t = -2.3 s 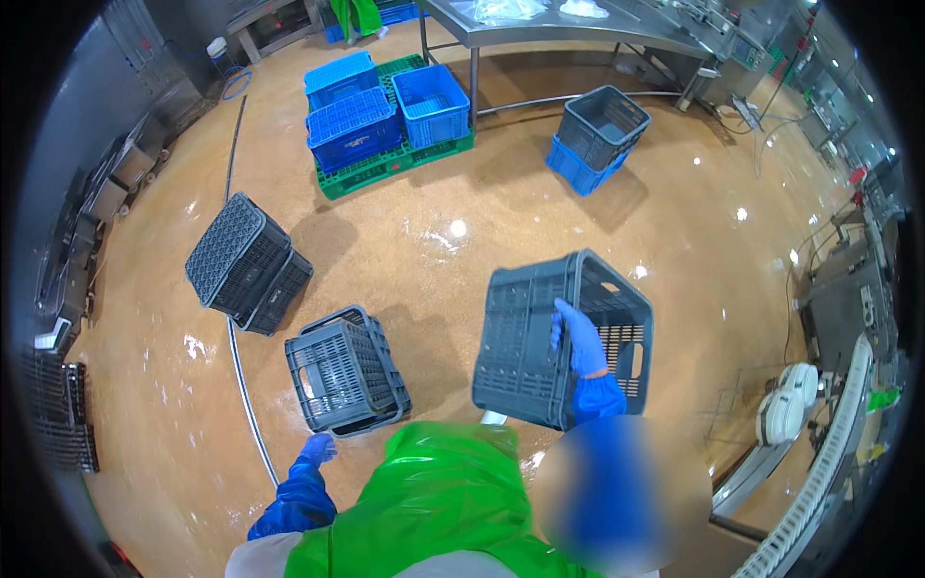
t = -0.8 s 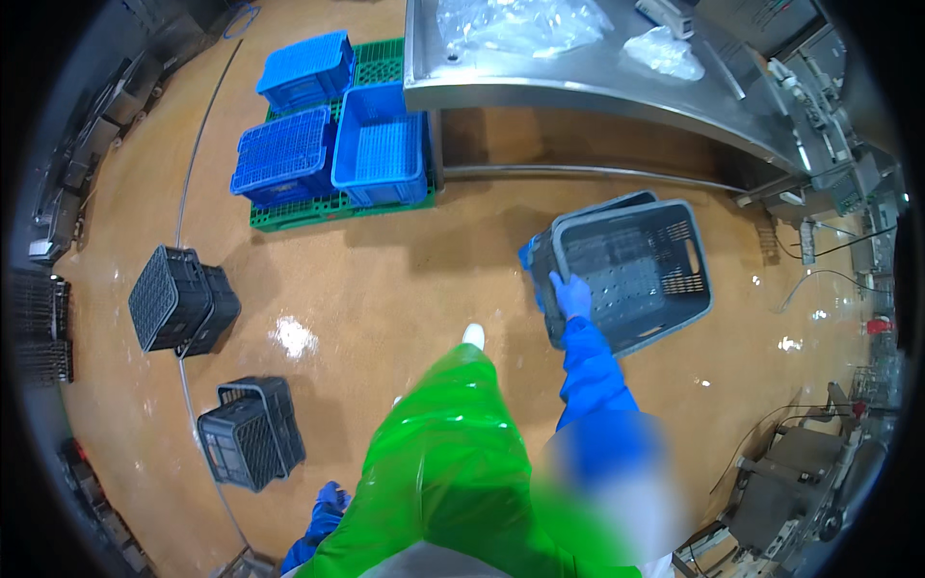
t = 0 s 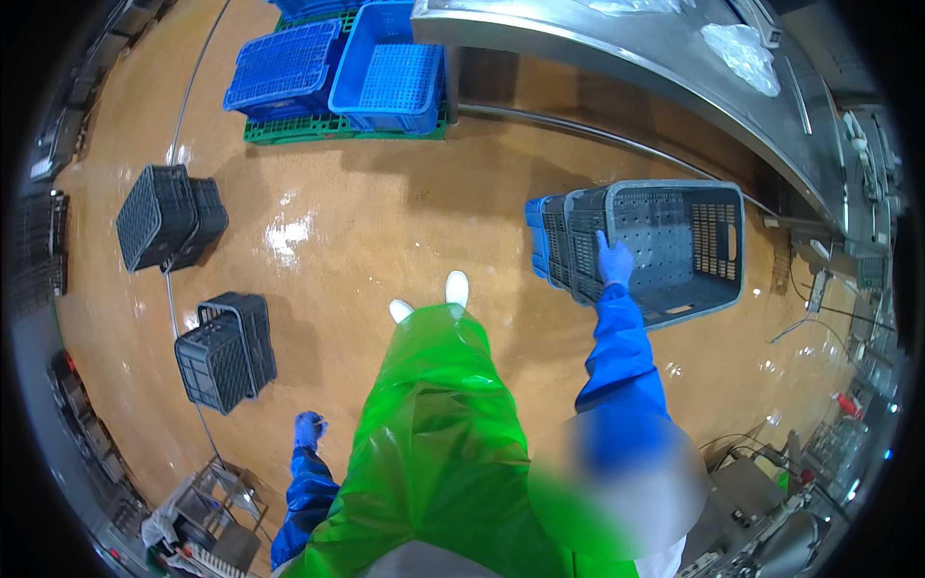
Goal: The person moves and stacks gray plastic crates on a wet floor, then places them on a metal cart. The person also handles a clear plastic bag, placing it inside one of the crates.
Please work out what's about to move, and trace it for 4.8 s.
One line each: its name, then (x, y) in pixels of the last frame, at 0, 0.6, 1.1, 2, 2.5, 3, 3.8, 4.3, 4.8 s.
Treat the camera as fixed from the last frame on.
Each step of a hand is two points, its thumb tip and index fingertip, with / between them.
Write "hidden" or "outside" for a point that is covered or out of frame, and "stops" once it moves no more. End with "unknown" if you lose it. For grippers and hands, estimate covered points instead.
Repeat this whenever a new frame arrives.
gray plastic crate: (665, 251) (658, 241) (665, 228) stops
left hand: (314, 414)/(316, 413) (336, 424)/(338, 423) (331, 415)/(336, 414) (196, 321)/(199, 322) (155, 239)/(157, 239) (146, 126)/(148, 128) (173, 28)/(172, 29) outside outside
right hand: (600, 232)/(612, 247) (589, 230)/(612, 241) (395, 261)/(407, 263) (278, 177)/(283, 177) (218, 106)/(217, 111) (234, 109)/(240, 109) (239, 9)/(237, 15) outside outside

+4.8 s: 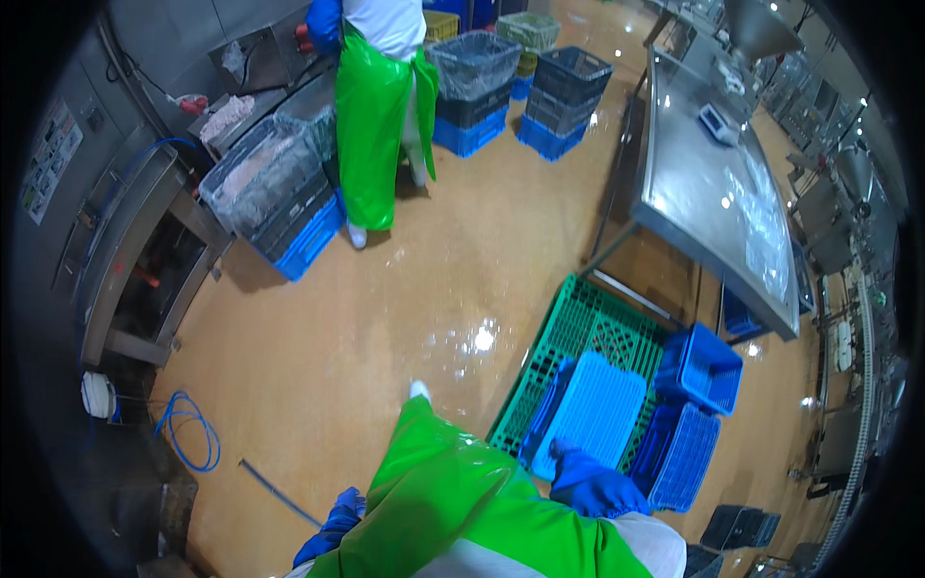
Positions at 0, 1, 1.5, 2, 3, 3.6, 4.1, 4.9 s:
crate stack holding metal rods: (565, 91) (565, 91) (565, 91) (555, 86) (552, 52) (541, 60) (497, 56) (496, 43)
left hand: (358, 488)/(361, 494) (419, 234)/(416, 241) (463, 184)/(463, 182) (548, 90)/(545, 98) (572, 60)/(564, 57) (581, 80)/(578, 81) (522, 64)/(516, 60) (545, 30)/(540, 27)
right hand: (546, 454)/(549, 451) (572, 285)/(572, 290) (569, 172)/(566, 177) (588, 105)/(586, 109) (596, 70)/(601, 78) (578, 73)/(574, 78) (550, 65)/(544, 68) (604, 77)/(607, 79)

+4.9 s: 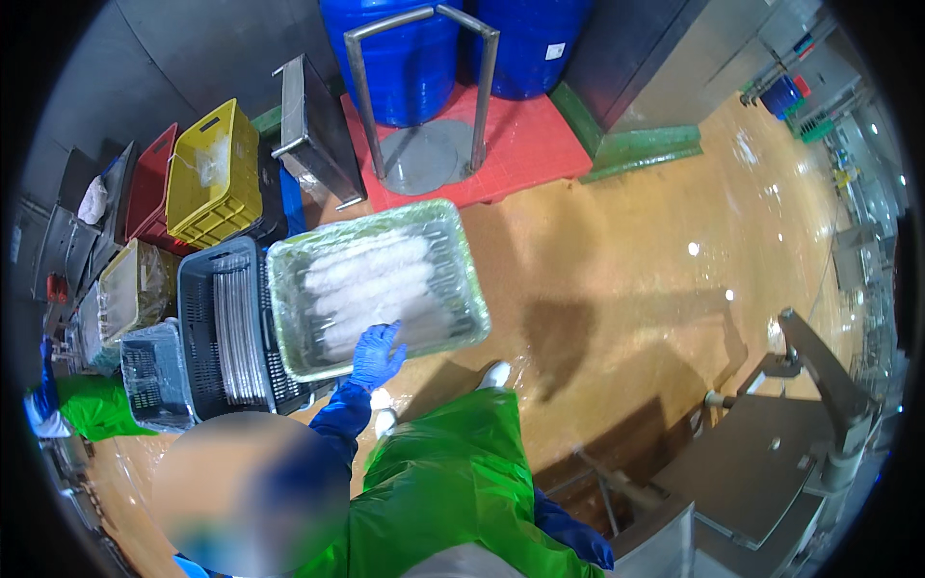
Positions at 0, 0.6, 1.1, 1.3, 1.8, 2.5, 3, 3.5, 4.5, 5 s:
steel L-handled stand with round base: (366, 110) (366, 110) (374, 108) (376, 116) (449, 135) (582, 203) (614, 277) (637, 347) (530, 479) (444, 509)
steel L-handled stand with round base: (484, 101) (484, 101) (484, 101) (484, 101) (483, 92) (522, 100) (512, 126) (539, 180) (616, 299) (622, 326)
left hand: (402, 347)/(397, 323) (424, 207)/(399, 189) (398, 37)/(374, 34) (410, 38)/(383, 43) (455, 69)/(442, 73) (597, 165)/(589, 183) (643, 279)/(640, 292) (660, 374)/(657, 384) (512, 523)/(507, 528) (404, 558)/(403, 559)
right hand: (516, 479)/(520, 484) (594, 251)/(590, 254) (637, 198)/(631, 205) (612, 151)/(606, 157) (445, 33)/(447, 38) (516, 69)/(504, 70) (508, 98)/(497, 99) (554, 199)/(536, 200) (626, 260)/(626, 257) (636, 309)/(639, 307)

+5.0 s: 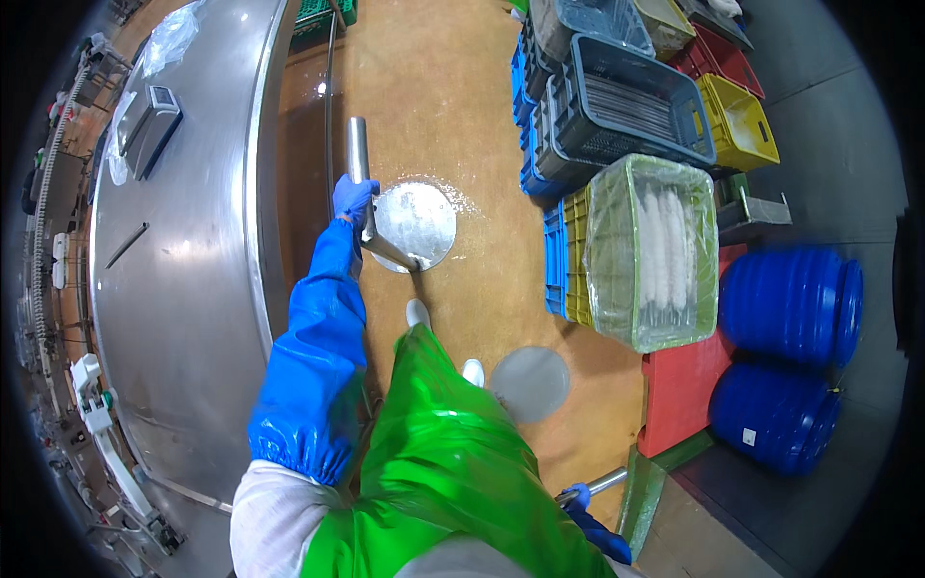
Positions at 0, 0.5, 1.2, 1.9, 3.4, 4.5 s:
steel L-handled stand with round base: (386, 250) (365, 133) (366, 27) outside outside outside
steel L-handled stand with round base: (546, 470) (486, 431) (449, 293) (444, 129) outside outside
left hand: (374, 187)/(364, 184) (353, 79)/(349, 80) outside outside outside outside
right hand: (576, 484)/(575, 487) (515, 472)/(510, 475) (491, 345)/(483, 346) (486, 170)/(480, 177) outside outside

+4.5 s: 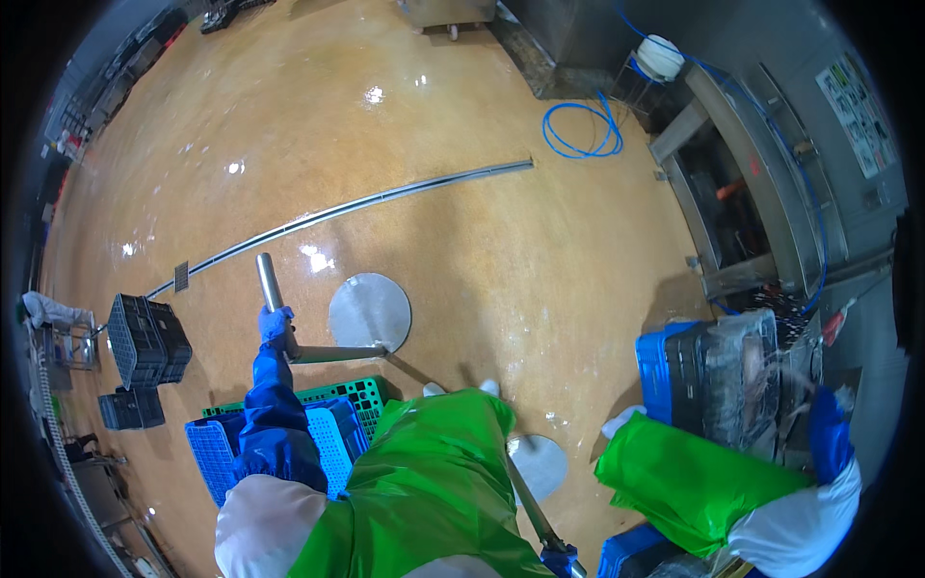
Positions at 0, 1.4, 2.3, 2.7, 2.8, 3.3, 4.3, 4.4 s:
steel L-handled stand with round base: (332, 353) (259, 286) (230, 277) (220, 279) (217, 280) (198, 287) (59, 364) (56, 378)
steel L-handled stand with round base: (529, 503) (436, 189) (238, 147) (217, 167) (220, 170) (189, 195) stops
left hand: (288, 311)/(282, 308) (251, 296)/(244, 304) (219, 306)/(224, 318) (216, 300)/(224, 315) (213, 300)/(222, 312) (199, 313)/(209, 313) (52, 415)/(58, 415) unknown
right hand: (566, 533)/(560, 535) (443, 137)/(448, 139) (219, 135)/(220, 132) (200, 155)/(199, 152) (200, 155)/(200, 151) (185, 231)/(184, 237) (73, 362)/(75, 379) (65, 380)/(68, 398)

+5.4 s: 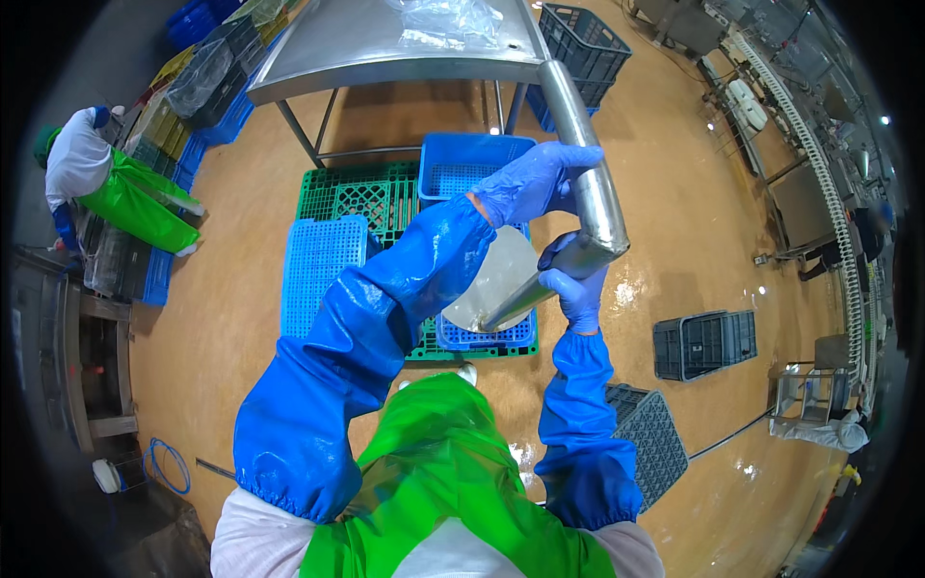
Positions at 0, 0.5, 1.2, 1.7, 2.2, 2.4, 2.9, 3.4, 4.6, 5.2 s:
steel L-handled stand with round base: (549, 280) (541, 293) (515, 304) stops
steel L-handled stand with round base: outside outside outside outside outside (365, 575) (284, 557) (217, 399) (274, 279) (251, 267)
left hand: (600, 152)/(600, 161) (594, 166)/(599, 183) (306, 385)/(306, 383) (293, 418)/(293, 416) (261, 447)/(261, 445) (279, 469)/(280, 460) outside (245, 417)/(248, 404) (258, 306)/(252, 267) (286, 382)/(289, 386)
right hand: (548, 274)/(556, 253) (541, 286)/(549, 268) (462, 556)/(481, 565) outside outside outside outside (146, 310)/(172, 317) (239, 213)/(243, 219) (366, 567)/(367, 570)

